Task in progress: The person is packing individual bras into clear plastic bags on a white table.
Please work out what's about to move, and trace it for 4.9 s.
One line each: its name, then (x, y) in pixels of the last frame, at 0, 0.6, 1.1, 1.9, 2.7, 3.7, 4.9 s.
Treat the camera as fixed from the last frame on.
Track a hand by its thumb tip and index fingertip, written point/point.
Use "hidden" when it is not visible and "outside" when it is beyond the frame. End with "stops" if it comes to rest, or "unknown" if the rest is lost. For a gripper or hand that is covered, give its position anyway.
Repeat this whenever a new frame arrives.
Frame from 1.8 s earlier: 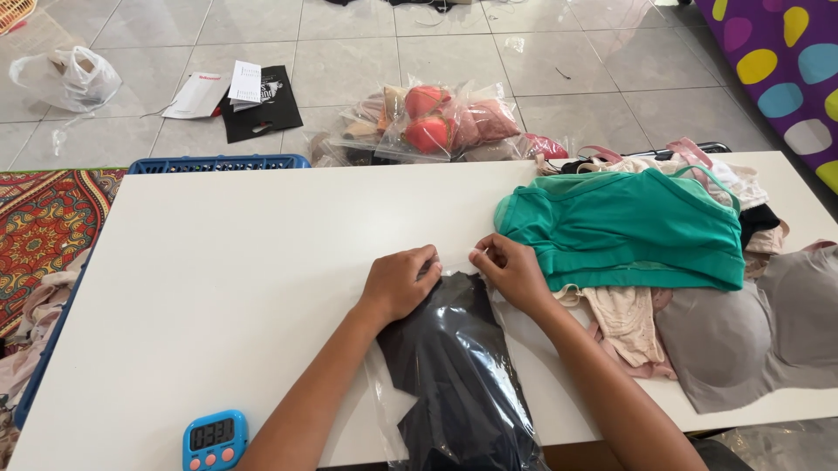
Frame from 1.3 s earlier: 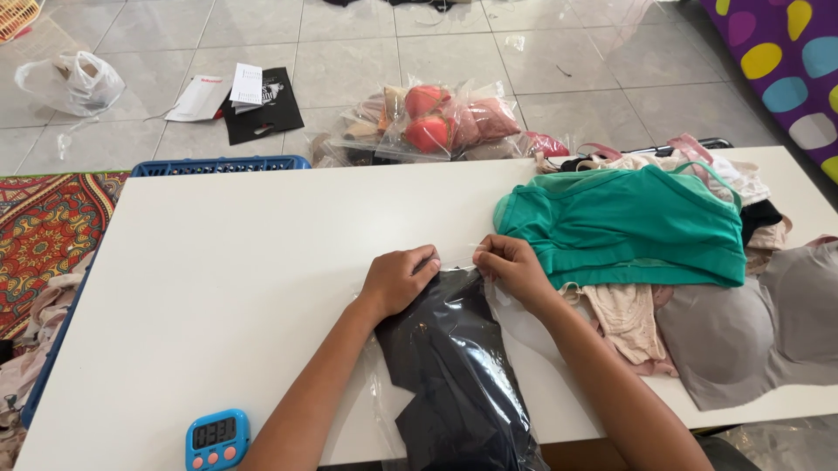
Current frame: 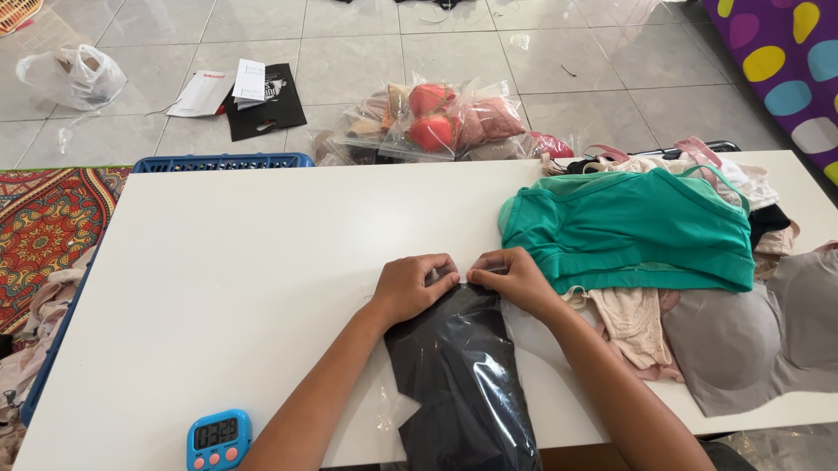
left hand: (454, 278)/(450, 285) (455, 276)/(451, 283) (457, 274)/(453, 278) (444, 268)/(439, 275) (459, 280)/(452, 279) (457, 277)/(450, 277) (453, 276)/(437, 247)
right hand: (468, 279)/(466, 280) (460, 277)/(459, 273) (462, 274)/(462, 272) (471, 264)/(468, 263) (470, 273)/(482, 276) (471, 275)/(482, 277) (467, 276)/(470, 277)

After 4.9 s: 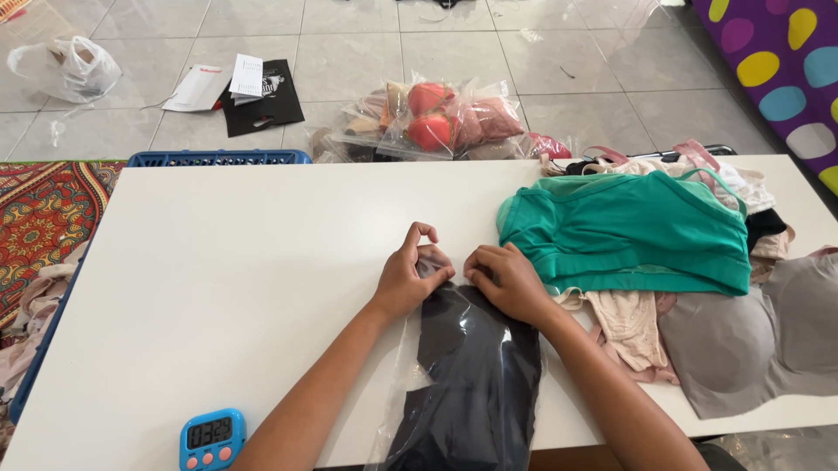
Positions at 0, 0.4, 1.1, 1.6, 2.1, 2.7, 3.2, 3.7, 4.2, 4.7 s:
clear plastic bag with black bra: (469, 382) (470, 384) (464, 368) (465, 372) (466, 375) (463, 371) (464, 376) (463, 368) (432, 343) (428, 344)
left hand: (452, 275)/(437, 245) (458, 282)/(443, 246) (457, 257)/(455, 260) (456, 264)/(452, 265) (458, 269)/(454, 269) (444, 247)/(451, 260) (457, 269)/(452, 271) (444, 241)/(451, 254) (390, 215)/(408, 223) (379, 214)/(400, 223)
right hand: (466, 275)/(469, 276) (462, 283)/(468, 283) (473, 267)/(474, 265) (470, 269)/(471, 270) (466, 272)/(469, 275) (468, 268)/(469, 267) (464, 273)/(466, 274) (470, 264)/(473, 262) (496, 244)/(495, 244) (496, 242)/(510, 260)

